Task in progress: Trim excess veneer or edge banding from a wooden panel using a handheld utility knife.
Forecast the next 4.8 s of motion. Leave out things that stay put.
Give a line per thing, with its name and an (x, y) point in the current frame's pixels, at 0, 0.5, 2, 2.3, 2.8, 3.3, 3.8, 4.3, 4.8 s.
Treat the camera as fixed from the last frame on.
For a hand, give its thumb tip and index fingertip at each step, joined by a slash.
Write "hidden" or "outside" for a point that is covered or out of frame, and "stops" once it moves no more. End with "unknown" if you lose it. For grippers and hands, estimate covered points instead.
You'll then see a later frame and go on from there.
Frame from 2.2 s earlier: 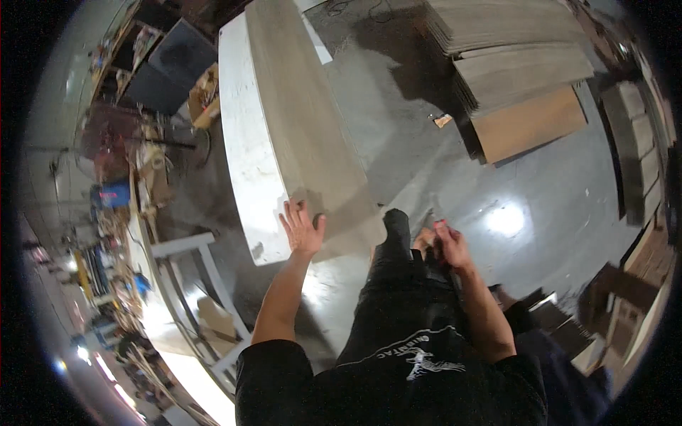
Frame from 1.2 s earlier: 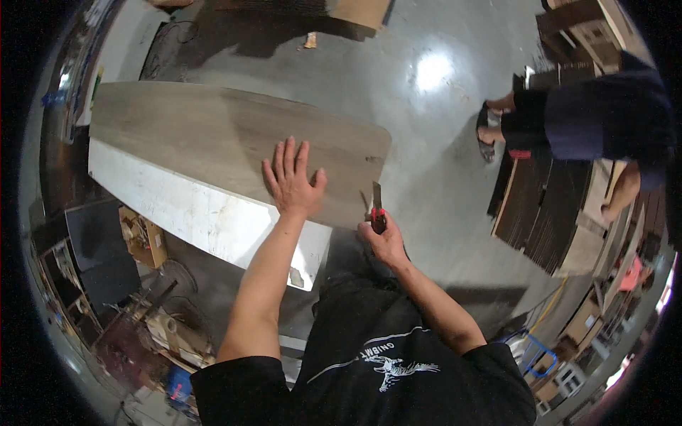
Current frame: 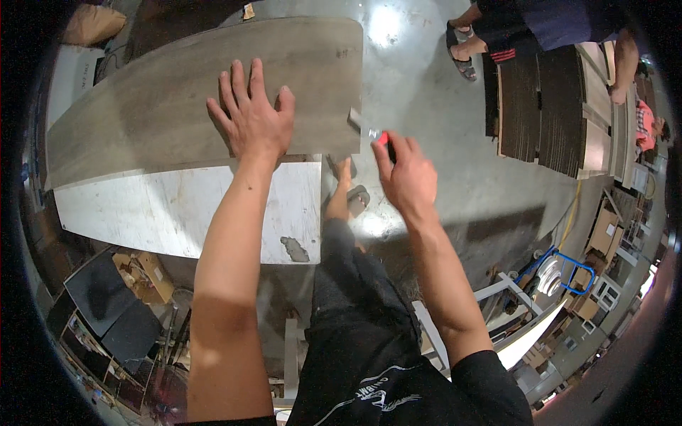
red and black utility knife: (379, 137) (375, 158) (362, 155) (358, 176) (363, 169) (355, 156) (353, 146) (365, 92) (383, 45)
left hand: (280, 89)/(253, 59) (282, 94)/(256, 64) (272, 94)/(252, 63) (269, 94)/(249, 66) (270, 95)/(249, 67) (272, 95)/(249, 66) (272, 101)/(248, 74) (280, 100)/(252, 71) (286, 101)/(259, 71)
right hand: (375, 146)/(385, 137) (371, 163)/(378, 152) (361, 162)/(374, 156) (361, 180)/(369, 171) (362, 175)/(372, 166) (357, 164)/(365, 157) (355, 153)/(362, 151) (373, 100)/(379, 92) (388, 50)/(389, 45)

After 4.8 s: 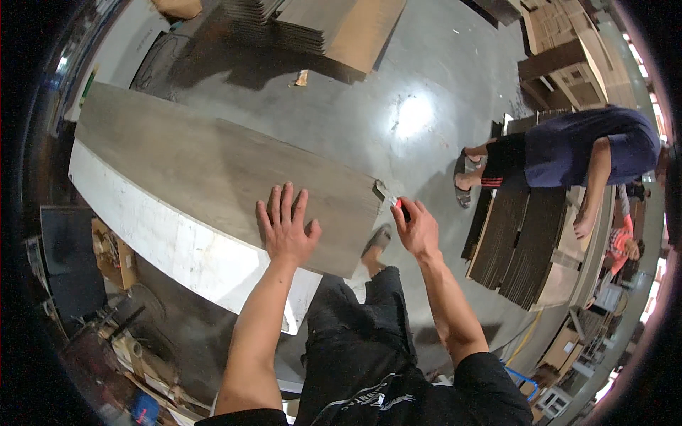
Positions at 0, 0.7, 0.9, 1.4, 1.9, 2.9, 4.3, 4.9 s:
red and black utility knife: (395, 201) (389, 181) (392, 181) (370, 167) (362, 167) (365, 164) (133, 89) (103, 81)
left hand: (312, 220)/(302, 190) (309, 228)/(298, 195) (311, 227)/(298, 196) (311, 225)/(297, 193) (267, 224)/(241, 234) (284, 226)/(252, 232) (304, 231)/(276, 241) (336, 243)/(314, 253)
right hand: (397, 208)/(400, 202) (393, 188)/(387, 172) (395, 189)/(390, 174) (374, 172)/(370, 159) (358, 178)/(359, 171) (369, 170)/(363, 157) (128, 93)/(135, 88) (99, 85)/(107, 80)

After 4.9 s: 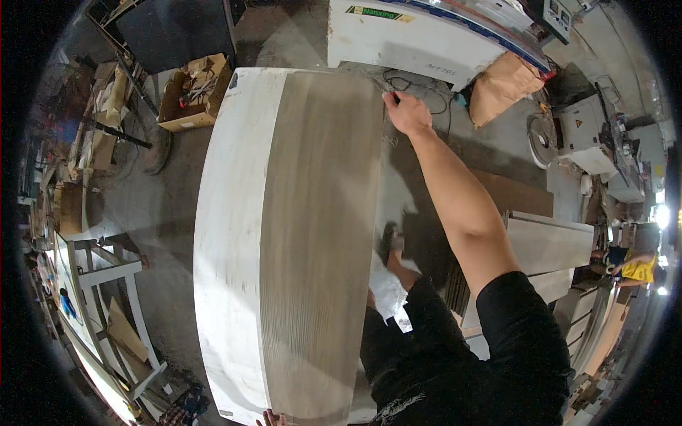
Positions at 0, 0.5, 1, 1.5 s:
red and black utility knife: (392, 97) (432, 183) (435, 153) (439, 148)
long grey-brown wooden panel: (320, 245) (313, 230) (329, 195) (337, 192)
left hand: outside/(280, 412) (298, 281)/(270, 268) (315, 199)/(284, 188) (317, 195)/(288, 184)
right hand: (387, 94)/(395, 98) (429, 185)/(435, 176) (431, 157)/(431, 144) (435, 151)/(436, 135)

